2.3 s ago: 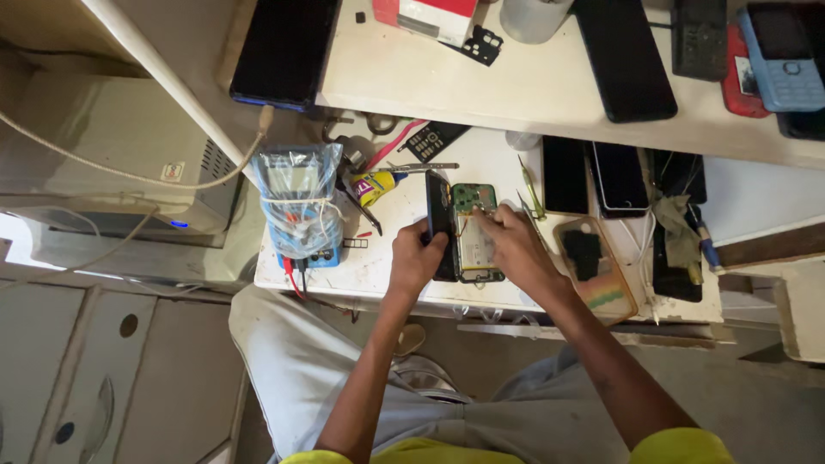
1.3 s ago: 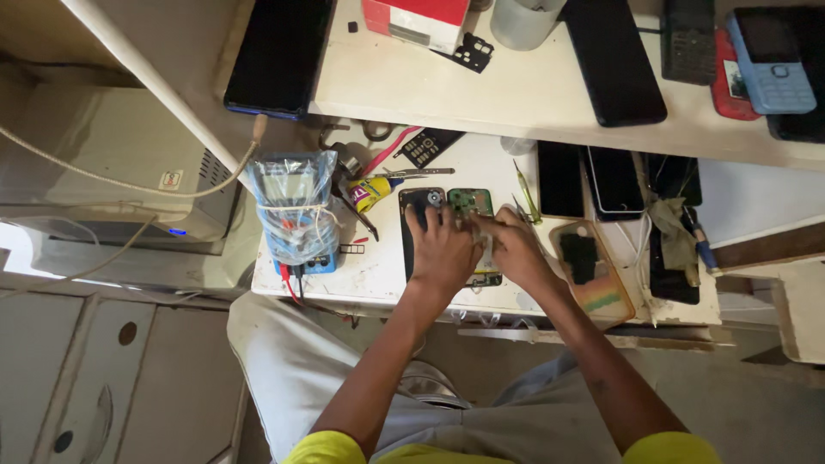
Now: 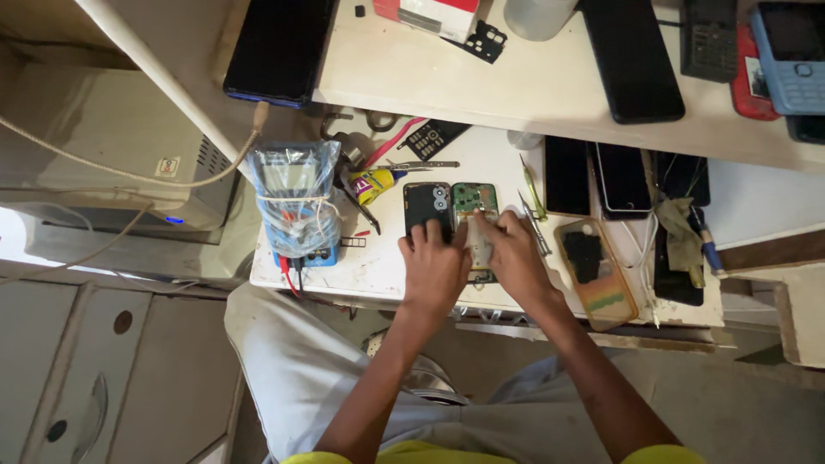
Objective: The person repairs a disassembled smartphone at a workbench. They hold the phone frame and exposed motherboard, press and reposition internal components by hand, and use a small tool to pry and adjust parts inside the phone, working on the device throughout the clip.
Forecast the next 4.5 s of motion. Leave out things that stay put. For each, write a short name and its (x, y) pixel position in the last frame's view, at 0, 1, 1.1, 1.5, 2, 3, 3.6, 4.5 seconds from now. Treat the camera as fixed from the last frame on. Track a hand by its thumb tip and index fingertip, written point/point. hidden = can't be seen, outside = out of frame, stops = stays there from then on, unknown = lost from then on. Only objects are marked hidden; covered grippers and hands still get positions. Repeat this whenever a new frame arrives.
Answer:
right hand: (497, 246)/(474, 212) (501, 242)/(476, 212) (501, 239)/(476, 210) (510, 233)/(475, 208) stops

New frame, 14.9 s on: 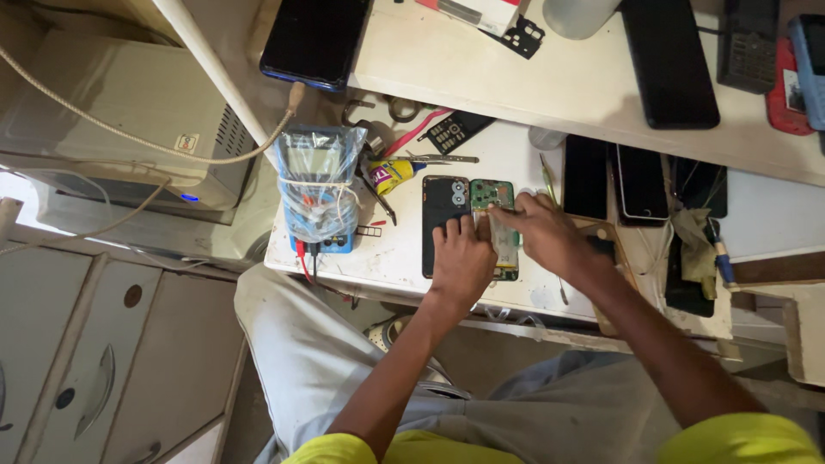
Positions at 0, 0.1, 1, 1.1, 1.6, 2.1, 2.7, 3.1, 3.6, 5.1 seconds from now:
black motherboard cover plate: (602, 247) (602, 247) (602, 247) (602, 247) (602, 247) (602, 247) (602, 247) (596, 258) (592, 255) (582, 230)
left hand: (483, 246)/(478, 215) (483, 248)/(479, 218) (484, 249)/(479, 217) (484, 251)/(478, 216) (426, 243)/(403, 233) (413, 249)/(407, 239) (465, 271)/(461, 235) (435, 247)/(418, 205) (437, 257)/(418, 214) (447, 262)/(427, 217)
right hand: (531, 232)/(492, 208) (533, 230)/(492, 210) (523, 226)/(489, 207) (521, 230)/(489, 207) (521, 233)/(498, 195) (488, 260)/(509, 234) (524, 259)/(531, 246) (582, 265)/(596, 233) (576, 274)/(592, 234) (566, 250)/(590, 220)

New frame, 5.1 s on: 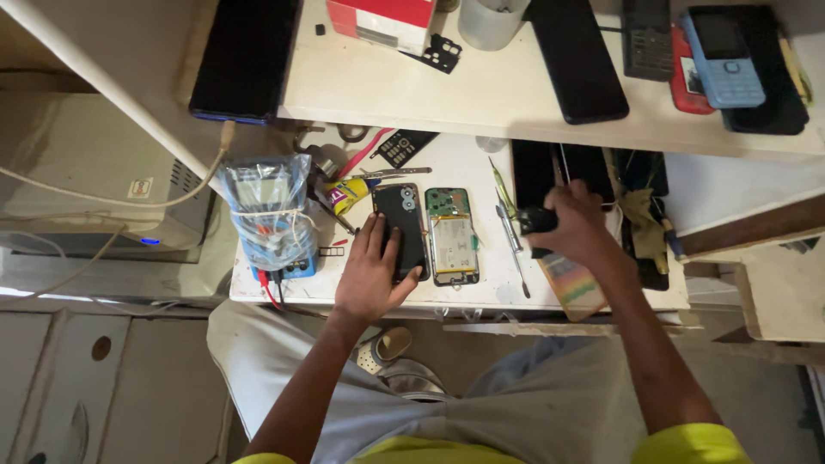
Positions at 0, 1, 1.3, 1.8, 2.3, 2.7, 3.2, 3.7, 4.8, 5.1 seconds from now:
black motherboard cover plate: (538, 223) (452, 207) stops
left hand: (418, 271)/(394, 229) (428, 276)/(402, 233) (429, 275)/(401, 233) (428, 276)/(402, 233) (428, 276)/(402, 233) (428, 276)/(401, 234) (427, 274)/(402, 233) (432, 253)/(413, 211) (447, 249)/(427, 210) (446, 252)/(428, 209)
right hand: (533, 244)/(551, 212) (454, 223)/(473, 181) (451, 225)/(469, 187) (452, 226)/(465, 190) (453, 226)/(464, 191) (454, 222)/(460, 189) (458, 215)/(461, 191) (456, 214)/(455, 191) (478, 222)/(466, 198) (472, 232)/(460, 209)

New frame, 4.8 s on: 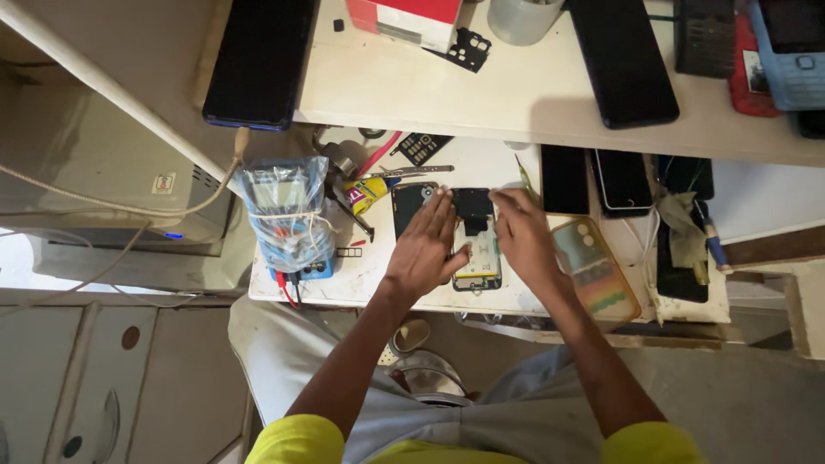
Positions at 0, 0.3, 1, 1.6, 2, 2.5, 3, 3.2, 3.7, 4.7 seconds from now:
left hand: (468, 248)/(448, 207) (467, 250)/(450, 205) (470, 249)/(451, 198) (475, 242)/(464, 194) (475, 242)/(466, 196) stops
right hand: (502, 221)/(490, 195) (495, 230)/(483, 206) (488, 226)/(478, 203) (482, 236)/(480, 202) (483, 237)/(481, 202) (480, 236)/(479, 203) (479, 235)/(478, 204) (478, 236)/(478, 204) (478, 236)/(478, 203) (524, 234)/(533, 223)

